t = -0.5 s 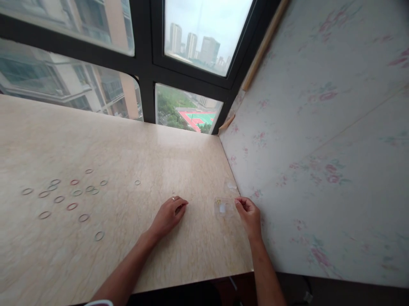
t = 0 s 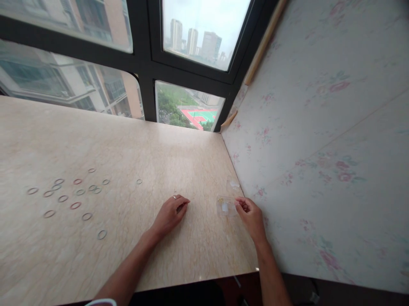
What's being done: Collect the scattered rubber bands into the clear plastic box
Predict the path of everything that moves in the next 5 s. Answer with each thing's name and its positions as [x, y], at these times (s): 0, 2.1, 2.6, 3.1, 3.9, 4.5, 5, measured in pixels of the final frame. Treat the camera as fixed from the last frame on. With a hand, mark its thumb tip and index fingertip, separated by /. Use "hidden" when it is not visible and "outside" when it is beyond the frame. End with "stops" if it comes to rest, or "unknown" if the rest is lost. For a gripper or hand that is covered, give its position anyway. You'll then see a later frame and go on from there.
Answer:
yellowish rubber band: [91, 170] hidden hidden hidden [221, 192] hidden hidden
left hand: [186, 204]/[190, 205] [85, 177]/[86, 180] [85, 175]/[86, 177] [109, 169]/[109, 172] [221, 193]/[218, 191] [234, 201]/[237, 201] [213, 196]/[218, 194]

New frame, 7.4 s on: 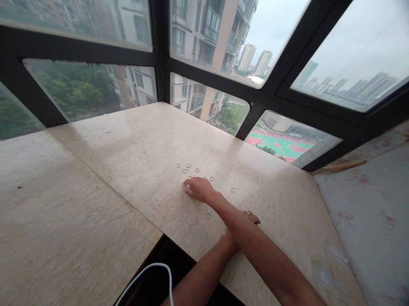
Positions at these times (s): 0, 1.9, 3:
left hand: [255, 226]/[260, 226] [255, 221]/[253, 231] [259, 218]/[258, 218]
right hand: [187, 189]/[186, 187] [265, 210]/[262, 213] [364, 284]/[359, 282]

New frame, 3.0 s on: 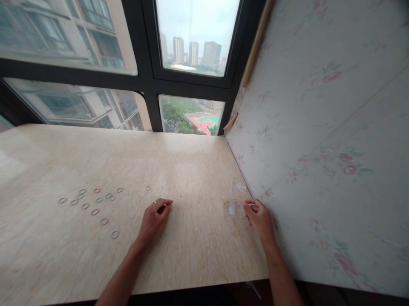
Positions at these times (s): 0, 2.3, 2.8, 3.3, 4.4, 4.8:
grey-brown rubber band: hidden [70, 208] [82, 205] [98, 201] [236, 198] hidden
left hand: [170, 205]/[172, 204] [68, 209]/[73, 211] [64, 213]/[62, 215] [97, 197]/[95, 199] [234, 197]/[237, 198] [228, 198]/[229, 197]

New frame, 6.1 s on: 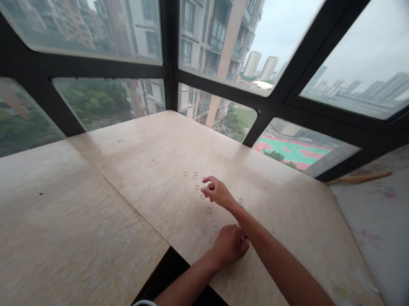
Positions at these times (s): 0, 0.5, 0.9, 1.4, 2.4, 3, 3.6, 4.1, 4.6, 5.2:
dark grey rubber band: [185, 173] hidden hidden hidden outside hidden hidden hidden hidden hidden
teal green rubber band: [216, 228] [216, 228] [216, 228] [216, 228] [216, 228] [216, 228] [216, 228] [216, 228] [218, 228] [242, 239]
left hand: [245, 242]/[247, 245] [248, 234]/[247, 238] [244, 234]/[245, 240] [244, 230]/[246, 233] [250, 231]/[244, 228] [249, 231]/[243, 228] [249, 231]/[246, 231] [212, 227]/[208, 219] [218, 229]/[215, 230] [222, 237]/[220, 240]
right hand: [203, 187]/[202, 184] [187, 179]/[186, 181] [189, 191]/[188, 190] [232, 195]/[233, 195] outside outside [322, 301]/[311, 292] [321, 305]/[312, 294] outside/[312, 299] outside/[316, 300]

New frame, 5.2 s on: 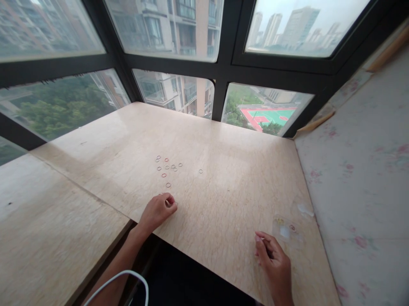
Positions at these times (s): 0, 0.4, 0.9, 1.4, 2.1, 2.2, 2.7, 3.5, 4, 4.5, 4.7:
teal green rubber band: [190, 202] [203, 205] [273, 216] hidden hidden hidden hidden hidden hidden hidden hidden
left hand: [174, 204]/[172, 207] [204, 205]/[198, 206] [273, 214]/[270, 213] [275, 217]/[280, 216] [223, 191]/[227, 192] [224, 191]/[228, 192] [223, 193]/[225, 195] [224, 190]/[225, 193] [224, 189]/[225, 193] [223, 191]/[223, 196] [223, 192]/[223, 196]
right hand: [257, 240]/[256, 235] [258, 239]/[255, 234] [260, 236]/[254, 233] [261, 235]/[255, 233] [254, 227]/[252, 225] [243, 215]/[242, 212] [195, 171]/[192, 165] [203, 172]/[201, 170] [203, 173]/[202, 172] stops

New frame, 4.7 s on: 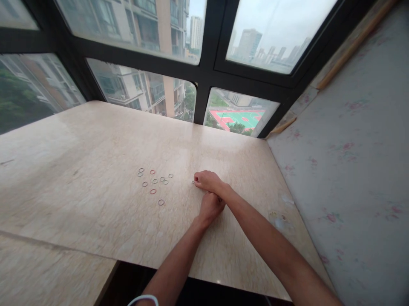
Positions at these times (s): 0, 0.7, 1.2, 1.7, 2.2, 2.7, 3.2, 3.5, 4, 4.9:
small pale green rubber band: [194, 181] hidden hidden hidden [277, 219] [286, 224] hidden hidden hidden hidden
left hand: [222, 198]/[223, 203] [225, 206]/[226, 213] [225, 206]/[227, 211] [224, 202]/[228, 207] [226, 198]/[229, 199] [226, 198]/[228, 198] [227, 198]/[228, 199] [226, 198]/[228, 199] [196, 187]/[202, 182] [170, 180]/[170, 181]
right hand: [197, 182]/[196, 183] [207, 184]/[205, 185] [206, 186]/[205, 187] [224, 181]/[224, 182] [279, 219]/[281, 223] [289, 225]/[290, 229] [288, 224]/[285, 226] [274, 230]/[268, 227] [258, 234]/[253, 228] [254, 237]/[250, 228]

